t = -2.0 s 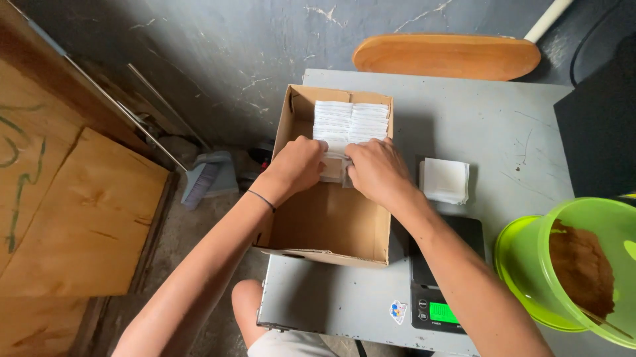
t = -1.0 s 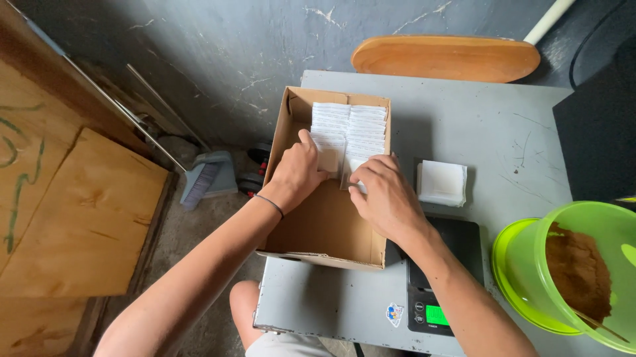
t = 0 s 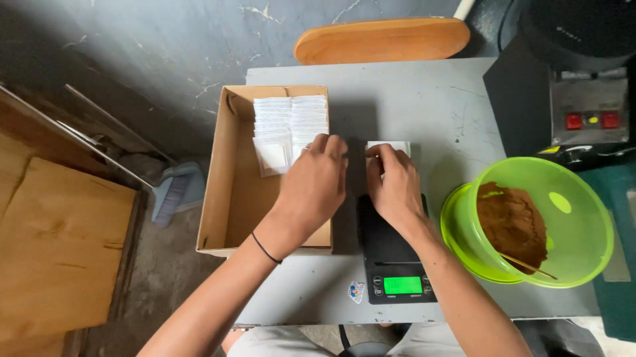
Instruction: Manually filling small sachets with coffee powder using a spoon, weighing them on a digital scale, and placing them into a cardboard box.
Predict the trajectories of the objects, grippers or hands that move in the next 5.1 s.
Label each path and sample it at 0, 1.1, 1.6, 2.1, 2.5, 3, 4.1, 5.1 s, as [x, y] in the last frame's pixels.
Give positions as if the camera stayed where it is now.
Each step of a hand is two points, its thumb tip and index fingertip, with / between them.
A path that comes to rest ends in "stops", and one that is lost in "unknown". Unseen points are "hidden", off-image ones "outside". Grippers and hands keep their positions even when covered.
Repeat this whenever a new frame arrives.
white filter sachet: [389, 152] [393, 154] [393, 155] [391, 155] [397, 155] [392, 157] [392, 165] [396, 161]
left hand: [340, 165]/[340, 157] [380, 175]/[378, 166] [380, 177]/[378, 168] [392, 172]/[392, 159] [400, 169]/[394, 168] [386, 162]/[391, 159] [402, 167]/[402, 168] [401, 175]/[395, 179]
right hand: [373, 160]/[370, 154] [395, 165]/[414, 144] [401, 163]/[414, 149] [409, 160]/[409, 154] [400, 176]/[395, 172] [392, 181]/[395, 159] [411, 178]/[402, 164] [415, 173]/[404, 170]

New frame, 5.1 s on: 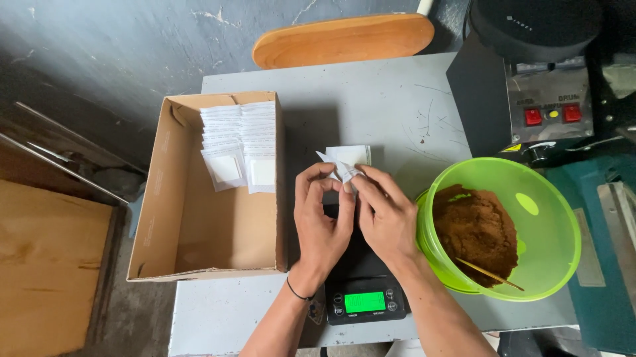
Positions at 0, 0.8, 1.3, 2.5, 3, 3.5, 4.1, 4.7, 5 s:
white filter sachet: [340, 172] [357, 192] [364, 205] [394, 225] [405, 231] [413, 237] [419, 240] [435, 233] [436, 221]
small gold spoon: [487, 273] [487, 273] [487, 273] [487, 273] [487, 273] [488, 265] [503, 211] [491, 214] [511, 203]
left hand: [345, 186]/[340, 192] [345, 204]/[356, 162] [365, 213]/[366, 188] [397, 242]/[394, 199] [418, 245]/[412, 211] [418, 248]/[419, 210] [431, 272]/[421, 217] [451, 258]/[439, 209] [451, 244]/[432, 198]
right hand: [363, 183]/[350, 181] [371, 195]/[365, 206] [351, 225]/[373, 225] [396, 246]/[408, 253] [499, 232]/[480, 226] [508, 268]/[534, 287] [519, 199]/[504, 195] [512, 206]/[492, 217] [544, 192]/[525, 197]

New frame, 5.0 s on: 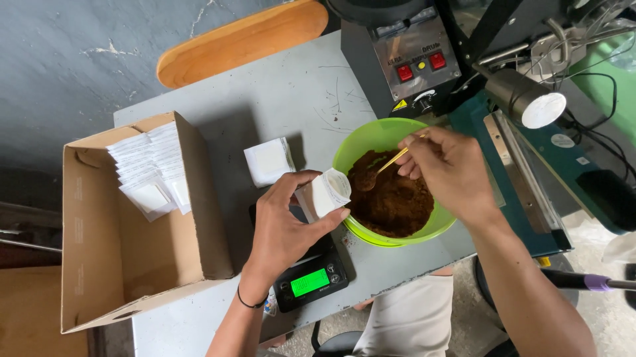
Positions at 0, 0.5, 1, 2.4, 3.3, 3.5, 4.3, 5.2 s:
white filter sachet: [325, 194] [334, 191] [331, 195] [329, 196] [321, 197] [323, 197] [289, 221] [286, 228]
small gold spoon: [395, 159] [381, 160] [398, 157] [352, 190] [389, 164] [397, 151] [377, 173] [376, 185]
left hand: [341, 211]/[318, 175] [353, 206]/[325, 172] [349, 212]/[323, 174] [350, 212]/[325, 177] [340, 214]/[315, 182] [343, 214]/[318, 181] [305, 238]/[284, 203] [257, 234]/[254, 220]
right hand: [410, 142]/[400, 150] [405, 141]/[388, 149] [428, 144]/[412, 141] [359, 182]/[342, 185] [405, 148]/[397, 154] [425, 132]/[414, 133] [388, 163]/[383, 161] [384, 177]/[380, 175]

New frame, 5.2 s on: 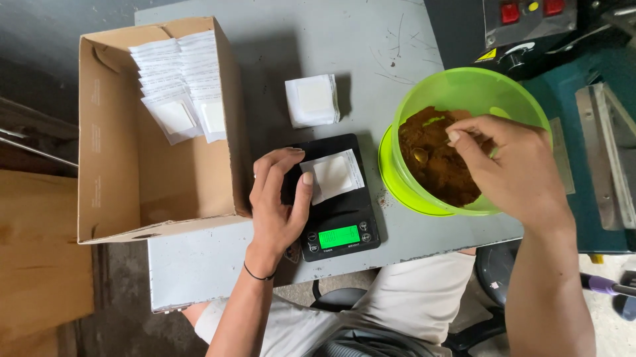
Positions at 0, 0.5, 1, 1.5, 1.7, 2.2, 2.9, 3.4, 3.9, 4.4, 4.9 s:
white filter sachet: [333, 176] [333, 176] [340, 174] [347, 163] [357, 164] [376, 157] [366, 159] [333, 175] [328, 176] [328, 176] [337, 172]
small gold spoon: [443, 145] [440, 140] [454, 130] [466, 116] [470, 115] [479, 114] [453, 137] [436, 143] [432, 149] [433, 146] [445, 137]
left hand: [305, 175]/[302, 159] [341, 204]/[326, 149] [330, 193]/[336, 146] [346, 188]/[342, 142] [361, 190]/[354, 141] [380, 182]/[376, 136] [373, 182]/[366, 139] [335, 193]/[327, 148] [311, 174]/[305, 151] [334, 197]/[315, 148] [330, 192]/[329, 145]
right hand: [458, 137]/[451, 134] [457, 132]/[450, 126] [473, 121]/[466, 117] [478, 118]/[465, 115] [449, 128]/[439, 127] [510, 104]/[500, 103] [477, 144]/[473, 130] [454, 133]/[446, 127] [445, 140]/[438, 137] [442, 139]/[437, 136] [459, 131]/[456, 123]

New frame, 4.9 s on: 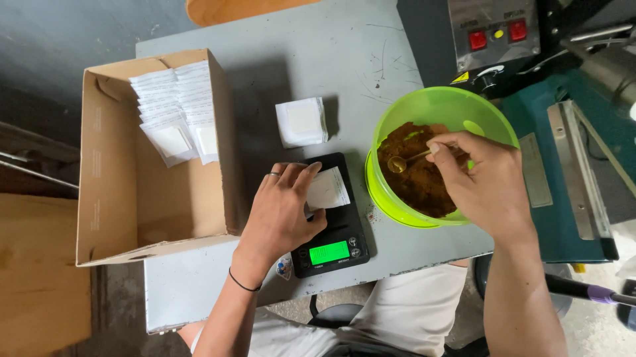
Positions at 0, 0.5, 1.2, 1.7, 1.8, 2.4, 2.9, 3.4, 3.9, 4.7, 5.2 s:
white filter sachet: [325, 189] [334, 179] [319, 186] [321, 194] [317, 195] [317, 195] [313, 195] [288, 193] [289, 209] [275, 205] [239, 217]
small gold spoon: [421, 155] [447, 143] [434, 143] [417, 185] [419, 198] [415, 208] stops
left hand: [319, 208]/[317, 164] [335, 203]/[326, 163] [323, 208]/[313, 167] [324, 205]/[310, 164] [308, 195]/[301, 167] [282, 199]/[285, 183] [287, 200]/[286, 181] [282, 205]/[268, 172] [315, 224]/[304, 201] [269, 235]/[290, 217] [228, 256]/[240, 240]
right hand: [435, 149]/[432, 141] [483, 134]/[476, 128] [457, 140]/[448, 135] [430, 186]/[427, 191] [424, 183]/[454, 206] [363, 221]/[362, 231] [336, 201]/[340, 196] [296, 196]/[287, 196] [291, 189]/[287, 169] [290, 183]/[303, 188] [260, 193]/[270, 196]

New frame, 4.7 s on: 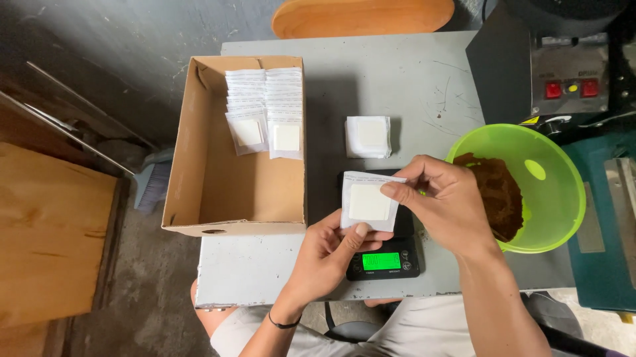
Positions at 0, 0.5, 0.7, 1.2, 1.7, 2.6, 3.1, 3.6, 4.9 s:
white filter sachet: [370, 202] [341, 206] [304, 198] [238, 140] [244, 135] [249, 133] [248, 132] hidden [255, 136]
left hand: [365, 227]/[378, 216] [337, 238]/[339, 227] [300, 219]/[288, 196] [241, 147]/[236, 133] [249, 156]/[227, 136] [256, 151]/[229, 133] [256, 150]/[227, 130] [272, 155]/[243, 137] [372, 165]/[370, 144]
right hand: [385, 185]/[398, 191] [361, 189]/[371, 192] [328, 184]/[340, 187] [253, 128]/[252, 127] [266, 132]/[264, 131] [281, 154]/[280, 142] [275, 152]/[277, 143] [303, 115]/[288, 114] [377, 143]/[399, 118]

